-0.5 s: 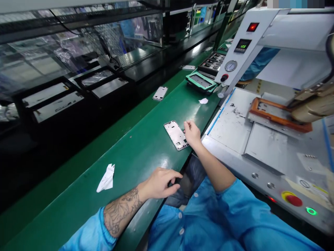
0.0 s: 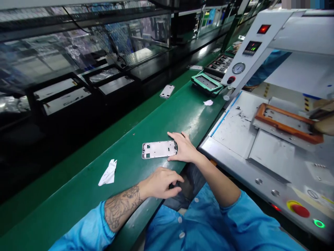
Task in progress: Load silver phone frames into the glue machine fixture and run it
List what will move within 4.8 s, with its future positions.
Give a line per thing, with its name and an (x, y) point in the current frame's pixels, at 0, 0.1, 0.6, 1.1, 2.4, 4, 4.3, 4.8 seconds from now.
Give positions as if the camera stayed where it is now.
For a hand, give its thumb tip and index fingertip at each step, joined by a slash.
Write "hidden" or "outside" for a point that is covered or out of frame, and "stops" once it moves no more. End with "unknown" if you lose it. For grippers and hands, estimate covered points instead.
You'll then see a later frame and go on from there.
silver phone frame: (160, 149) (159, 148) (170, 134) (155, 153) (157, 155) (168, 162) (164, 165) (261, 155)
silver phone frame: (287, 123) (287, 123) (287, 123) (287, 123) (287, 123) (252, 140) (175, 133) (174, 131)
orange hinged fixture lid: (288, 123) (288, 123) (288, 123) (288, 123) (298, 127) (326, 123) stops
left hand: (181, 188)/(184, 183) (180, 188)/(184, 183) (167, 153)/(162, 150) (166, 157)/(158, 142) (168, 160)/(161, 143) (171, 173)/(168, 149) (170, 172)/(163, 150) (176, 179)/(170, 153)
right hand: (169, 159)/(168, 132) (169, 156)/(167, 133) (172, 148)/(181, 129) (170, 162)/(169, 142) (287, 138)/(303, 148) (254, 150)/(263, 141) (180, 144)/(179, 134) (239, 168)/(232, 145)

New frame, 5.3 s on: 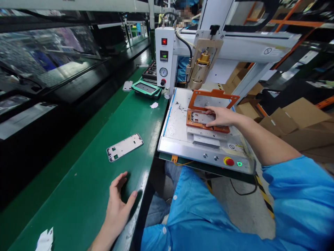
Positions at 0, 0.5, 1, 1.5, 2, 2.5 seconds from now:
silver phone frame: (125, 147) (125, 147) (125, 147) (125, 147) (125, 147) (105, 136)
left hand: (134, 190)/(123, 175) (135, 189)/(123, 174) (134, 190)/(124, 176) (133, 190)/(123, 177) (136, 188)/(129, 175) (140, 192)/(138, 178)
right hand: (204, 126)/(202, 108) (204, 122)/(201, 105) (228, 134)/(229, 135) (239, 163)/(246, 161) (217, 152)/(224, 151) (111, 154)/(109, 145)

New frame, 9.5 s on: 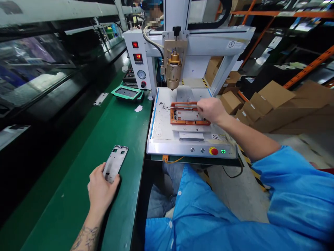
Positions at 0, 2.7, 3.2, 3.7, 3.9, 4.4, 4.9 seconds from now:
silver phone frame: (115, 163) hidden hidden (76, 225) (72, 232) outside (187, 121)
orange hinged fixture lid: (190, 107) hidden hidden hidden (160, 132) stops

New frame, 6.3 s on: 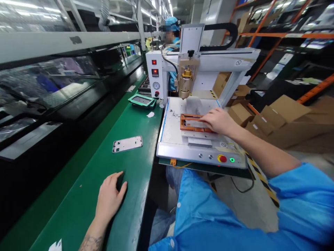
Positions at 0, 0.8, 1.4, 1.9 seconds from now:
right hand: (205, 121)/(201, 119) (231, 159)/(238, 156) (231, 158)/(239, 156) (231, 156)/(241, 156)

